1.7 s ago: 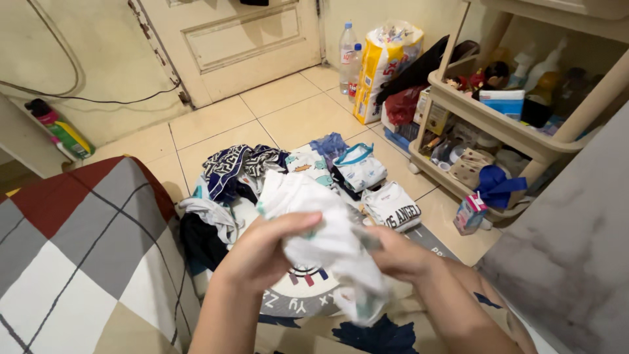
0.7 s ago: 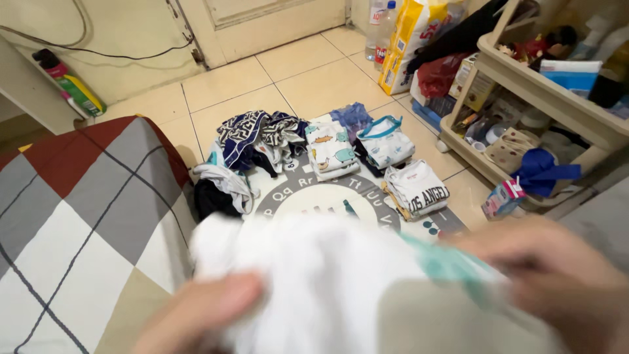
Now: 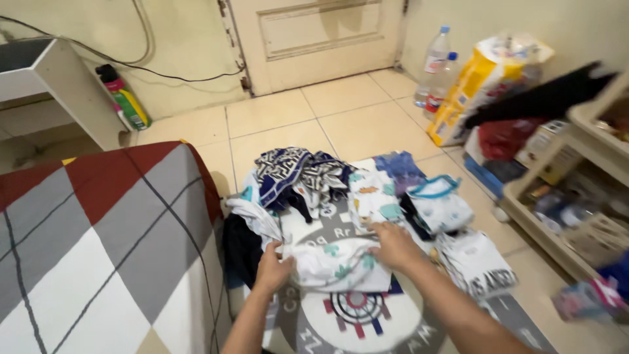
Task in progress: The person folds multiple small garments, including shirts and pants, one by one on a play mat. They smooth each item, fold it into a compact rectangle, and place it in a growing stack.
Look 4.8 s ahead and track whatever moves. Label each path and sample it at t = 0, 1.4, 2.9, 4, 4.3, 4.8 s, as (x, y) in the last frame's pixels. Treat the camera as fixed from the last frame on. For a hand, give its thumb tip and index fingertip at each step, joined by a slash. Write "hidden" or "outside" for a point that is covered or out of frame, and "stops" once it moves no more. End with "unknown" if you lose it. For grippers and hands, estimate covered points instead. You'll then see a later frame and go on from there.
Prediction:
white lion-print shirt: (319, 187) (327, 129) (466, 252) outside (483, 327) (366, 311)
left hand: (291, 256)/(283, 243) (327, 78)/(327, 64) (400, 151)/(412, 130) (451, 129)/(471, 132) (334, 183)/(344, 188) (310, 273)/(296, 262)
right hand: (369, 253)/(370, 232) (357, 153)/(363, 129) (507, 163)/(511, 158) outside/(568, 246) (529, 268)/(525, 252) (380, 270)/(394, 272)

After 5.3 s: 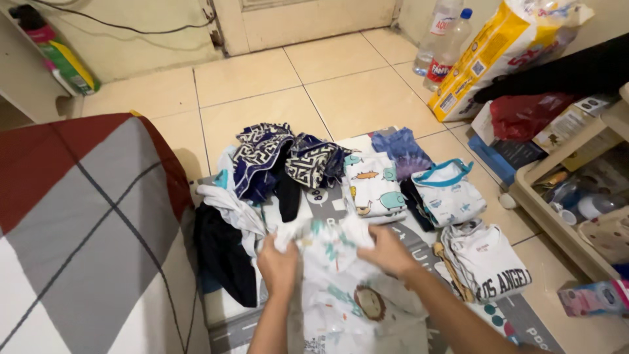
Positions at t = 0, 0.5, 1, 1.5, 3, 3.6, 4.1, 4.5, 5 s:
white palm-print pants: (324, 236) (340, 186) stops
white lion-print shirt: (362, 307) (362, 307) (366, 325) outside (365, 292) (360, 289) (363, 287) (360, 272) (362, 262)
left hand: (290, 242)/(277, 237) (307, 240)/(292, 228) (308, 262)/(306, 256) (293, 209)/(306, 176) (330, 314)/(334, 312) (311, 302)/(305, 295) (342, 335)/(347, 314) (305, 259)/(303, 259) (352, 288)/(350, 277)
right hand: (361, 249)/(363, 235) (391, 229)/(404, 228) (405, 294)/(402, 277) outside (408, 318)/(401, 305) (422, 293)/(419, 285) (416, 304)/(435, 272) (429, 250)/(415, 244) (378, 289)/(371, 279)

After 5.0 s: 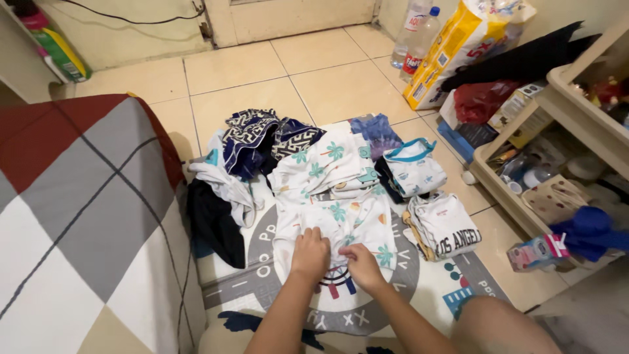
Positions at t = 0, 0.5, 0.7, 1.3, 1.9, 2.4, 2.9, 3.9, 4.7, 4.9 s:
white palm-print pants: (319, 162) (319, 162) (319, 162) (319, 162) (319, 162) (319, 162) (319, 162) (319, 162) (311, 174) (328, 147)
white lion-print shirt: (336, 231) (331, 231) (335, 238) (338, 246) (336, 258) (330, 259) (341, 265) (337, 269) (337, 264) (344, 279)
left hand: (327, 255)/(325, 246) (310, 222)/(306, 226) (333, 229)/(328, 225) (337, 254)/(331, 249) (301, 264)/(285, 259) (316, 318)/(311, 299) (315, 301)/(310, 294) (292, 239)/(287, 224) (288, 171)/(279, 170) (319, 132)/(308, 131)
right hand: (351, 259)/(345, 250) (346, 256)/(337, 250) (327, 238)/(321, 244) (327, 237)/(313, 244) (394, 339)/(388, 337) (382, 267)/(382, 257) (406, 297)/(402, 296) (379, 253)/(372, 242) (360, 266)/(358, 251) (365, 202)/(355, 201)

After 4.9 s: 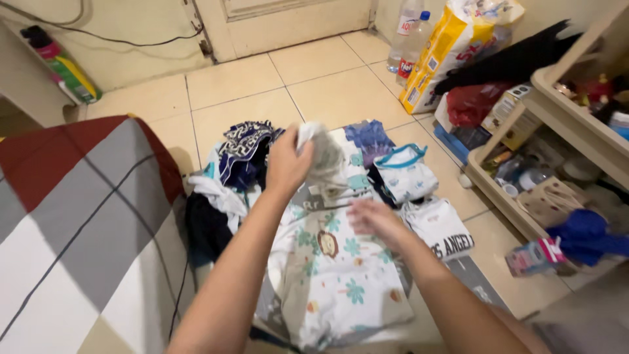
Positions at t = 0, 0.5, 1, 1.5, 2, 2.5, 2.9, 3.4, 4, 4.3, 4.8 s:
white palm-print pants: (319, 157) (355, 184) (348, 240) (334, 235) (329, 241) (329, 241) (329, 241) (329, 241) (329, 241) (330, 244) hidden
white lion-print shirt: (339, 270) (339, 270) (339, 270) (339, 270) (345, 301) (340, 295) (333, 280) (333, 266) (327, 263) (332, 267) (334, 266)
left hand: (307, 144)/(297, 144) (336, 136)/(331, 91) (304, 238)/(313, 225) (310, 292)/(307, 252) (326, 316)/(315, 296) (303, 308)/(303, 287) (295, 272)/(307, 252) (326, 272)/(321, 248) (282, 243)/(263, 228) (291, 238)/(277, 224) (272, 273)/(277, 271)
right hand: (358, 209)/(350, 208) (392, 191)/(358, 194) (389, 246)/(384, 225) (379, 264)/(372, 237) (373, 308)/(370, 281) (395, 318)/(394, 313) (387, 301)/(384, 291) (349, 273)/(343, 252) (369, 232)/(363, 213) (367, 224)/(359, 212) (387, 259)/(384, 256)

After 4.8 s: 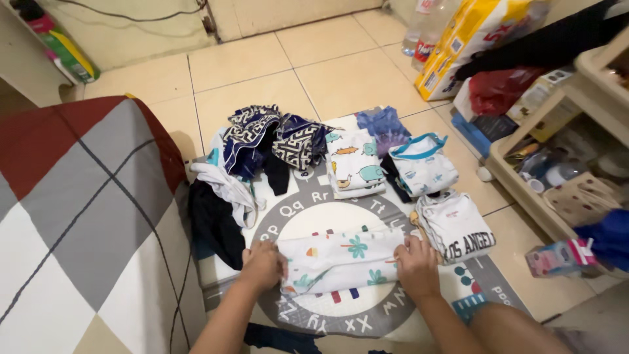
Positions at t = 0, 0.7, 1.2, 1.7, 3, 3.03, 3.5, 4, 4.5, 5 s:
white lion-print shirt: (341, 260) (341, 261) (313, 267) (303, 266) (391, 149) (392, 139) (358, 124) (340, 126) (350, 115) (415, 197)
navy geometric-patterned pants: (300, 143) (300, 143) (300, 143) (300, 143) (300, 143) (300, 143) (300, 143) (300, 143) (292, 121) (358, 131)
left hand: (276, 266)/(281, 263) (323, 272)/(313, 244) (288, 234)/(308, 244) (294, 252)/(287, 253) (337, 108)/(338, 110) (341, 101)/(339, 105) (341, 132)/(329, 137) (326, 153)/(314, 144) (263, 96)/(261, 96) (375, 157)/(383, 141)
right hand: (398, 255)/(396, 252) (379, 249)/(404, 236) (325, 250)/(335, 237) (319, 265)/(316, 240) (374, 113)/(382, 103) (377, 106)/(388, 95) (366, 128)/(386, 112) (338, 160)/(335, 141) (353, 159)/(356, 131) (402, 119)/(366, 126)

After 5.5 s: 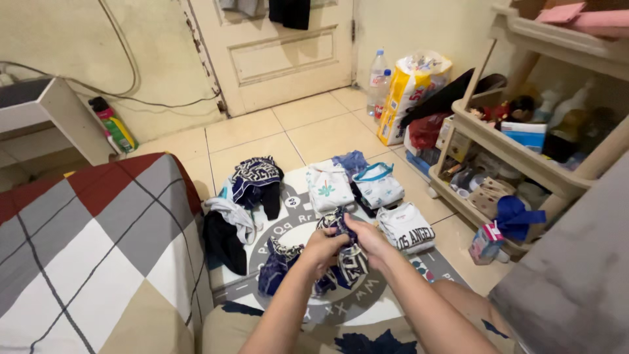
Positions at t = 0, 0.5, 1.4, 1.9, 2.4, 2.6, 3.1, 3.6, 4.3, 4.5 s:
navy geometric-patterned pants: (329, 258) (326, 252) (437, 287) (347, 238) (313, 184) (324, 192) (373, 183) (350, 271) (405, 215) (369, 204)
left hand: (347, 238)/(344, 235) (318, 202)/(320, 196) outside (320, 171)/(321, 172) (242, 158)/(246, 166) (324, 150)/(316, 158) (408, 204)/(404, 200) (389, 186)/(387, 178) (470, 323)/(492, 282) (320, 174)/(325, 173)
right hand: (347, 218)/(335, 227) (345, 224)/(345, 213) (335, 219)/(328, 212) (317, 192)/(311, 181) (432, 161)/(438, 153) (383, 182)/(375, 181) (365, 191)/(344, 187) (376, 187)/(357, 183) (359, 174)/(345, 167) (339, 173)/(327, 161)

